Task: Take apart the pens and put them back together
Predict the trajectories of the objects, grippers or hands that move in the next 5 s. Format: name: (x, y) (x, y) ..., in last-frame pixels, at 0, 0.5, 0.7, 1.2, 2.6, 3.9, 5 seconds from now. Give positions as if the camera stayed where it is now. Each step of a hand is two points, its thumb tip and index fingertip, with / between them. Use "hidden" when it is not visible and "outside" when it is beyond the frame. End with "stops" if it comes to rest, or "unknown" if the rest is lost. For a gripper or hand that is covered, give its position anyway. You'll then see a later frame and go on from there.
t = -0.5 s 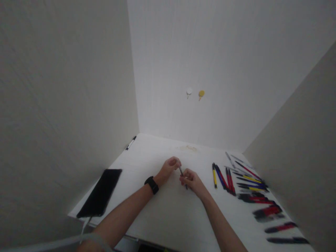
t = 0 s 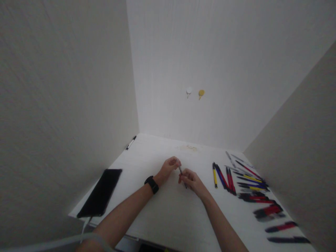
clear pen upper barrel: (184, 181) (185, 181) (186, 182) (191, 185) (184, 184) (184, 181) hidden
clear pen lower barrel: (180, 169) (181, 169) (177, 163) (171, 159) hidden (169, 173) (169, 173)
thin dark ink refill: hidden hidden (180, 170) (184, 168) (181, 172) (167, 164) (186, 161)
small black pen clicker: (186, 188) (187, 187) (188, 188) (195, 193) hidden hidden hidden
left hand: (180, 163)/(179, 165) (179, 162)/(180, 163) (176, 160)/(176, 162) (173, 156)/(173, 157) (179, 167)/(179, 170) (165, 157)/(167, 162) (163, 157)/(165, 158)
right hand: (180, 176)/(180, 177) (181, 176)/(181, 177) (180, 177)/(183, 178) (185, 171)/(182, 175) (181, 174)/(182, 182) (177, 176)/(178, 180) (182, 166)/(182, 164)

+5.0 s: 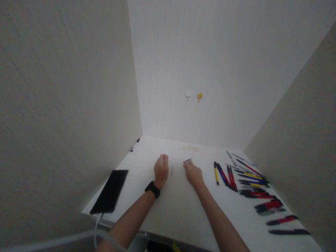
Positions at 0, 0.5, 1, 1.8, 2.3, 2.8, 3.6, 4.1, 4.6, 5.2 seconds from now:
clear pen upper barrel: hidden hidden hidden hidden (200, 165) (198, 166) (193, 170) (193, 168) (201, 167) (197, 170)
thin dark ink refill: (188, 160) (180, 163) (183, 171) stops
left hand: (166, 157)/(168, 158) (163, 157)/(165, 158) (171, 161)/(170, 163) (173, 162)/(170, 163) (167, 158)/(165, 160) stops
right hand: (185, 166)/(185, 164) (186, 165)/(182, 163) (189, 171)/(183, 168) (188, 169)/(186, 168) (198, 164)/(197, 163) (195, 165)/(196, 162) (188, 170)/(189, 170) (189, 169)/(191, 170) (198, 165)/(199, 165) (197, 171)/(197, 172)

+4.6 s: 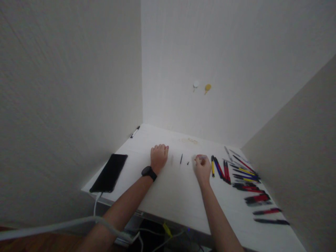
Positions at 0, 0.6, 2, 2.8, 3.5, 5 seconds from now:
clear pen upper barrel: (200, 159) (195, 161) (193, 161) (193, 161) hidden hidden
left hand: (167, 147)/(165, 150) (168, 148)/(165, 151) (167, 147)/(165, 150) (161, 150)/(159, 155) (162, 149)/(158, 153) (164, 146)/(161, 153)
right hand: (197, 157)/(197, 157) (195, 162)/(195, 164) (197, 157)/(195, 158) (197, 157)/(195, 163) (193, 156)/(191, 160) (186, 164)/(185, 166)

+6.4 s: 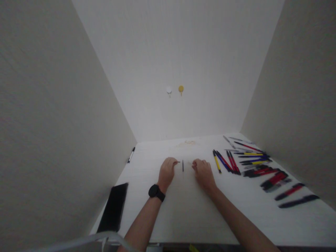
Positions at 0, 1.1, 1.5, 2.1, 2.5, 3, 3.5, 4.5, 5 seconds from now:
clear pen upper barrel: (192, 165) (187, 167) (187, 168) (187, 169) (188, 168) (196, 160) (199, 157) (193, 166) (190, 170)
thin dark ink refill: (183, 166) (183, 166) (183, 166) (183, 166) (183, 166) (183, 166) (183, 166) (167, 160) (171, 158)
left hand: (175, 163)/(178, 164) (178, 165)/(180, 164) (177, 166)/(180, 163) (177, 166)/(181, 165) (171, 163)/(174, 159) (165, 163)/(163, 167) (192, 178)/(191, 173) (169, 162)/(171, 163) (174, 161)/(172, 160)
right hand: (195, 165)/(194, 166) (188, 169)/(184, 166) (188, 168)/(184, 166) (186, 170)/(184, 168) (188, 168)/(185, 167) (196, 162)/(194, 160) (198, 159)/(197, 157) (191, 165)/(189, 164) (188, 169)/(185, 168)

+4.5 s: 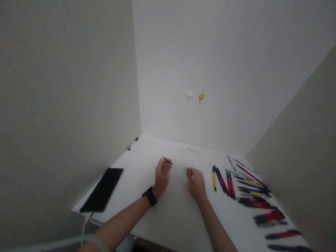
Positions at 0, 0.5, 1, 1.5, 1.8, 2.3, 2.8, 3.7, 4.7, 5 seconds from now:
thin dark ink refill: (167, 160) (171, 160) (179, 170) (180, 172) (187, 162) (184, 163) (183, 164) (179, 167) (179, 170) (178, 171)
small pen spring: hidden hidden hidden hidden hidden hidden hidden (172, 163) (176, 168) (175, 169)
left hand: (170, 163)/(171, 164) (174, 164)/(173, 162) (175, 163)/(179, 165) (178, 166)/(181, 168) (162, 160)/(162, 162) (161, 166)/(162, 167) (162, 165)/(164, 166) (170, 163)/(171, 164) (176, 168)/(175, 169) (175, 168)/(174, 169)

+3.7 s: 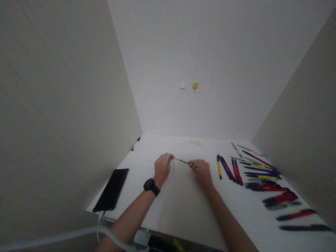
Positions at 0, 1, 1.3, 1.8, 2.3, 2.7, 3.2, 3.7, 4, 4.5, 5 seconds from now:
clear pen upper barrel: (193, 166) (192, 167) (192, 168) (196, 165) (192, 168) (190, 168) (191, 169) (191, 170) (189, 172) (189, 177) (188, 174)
clear pen lower barrel: hidden hidden hidden hidden (169, 157) (170, 157) (177, 160) (182, 163) (183, 165) stops
thin dark ink refill: (182, 161) (183, 163) (182, 164) (188, 156) (182, 162) (180, 163) (182, 163) (185, 166) hidden hidden hidden
left hand: (171, 158)/(173, 159) (178, 162)/(178, 163) (177, 162)/(177, 163) (178, 164)/(174, 163) (168, 154)/(169, 154) (169, 155)/(169, 156) (177, 158)/(175, 160) (181, 162)/(180, 161) (181, 163)/(181, 162) (182, 162)/(179, 165) (181, 161)/(177, 164)
right hand: (191, 164)/(189, 164) (189, 165)/(187, 165) (189, 167)/(187, 166) (193, 163)/(191, 162) (189, 166)/(187, 165) (188, 168)/(186, 167) (188, 168)/(187, 167) (189, 168)/(187, 170) (185, 170)/(186, 171) (185, 171)/(185, 175) (185, 170)/(184, 172)

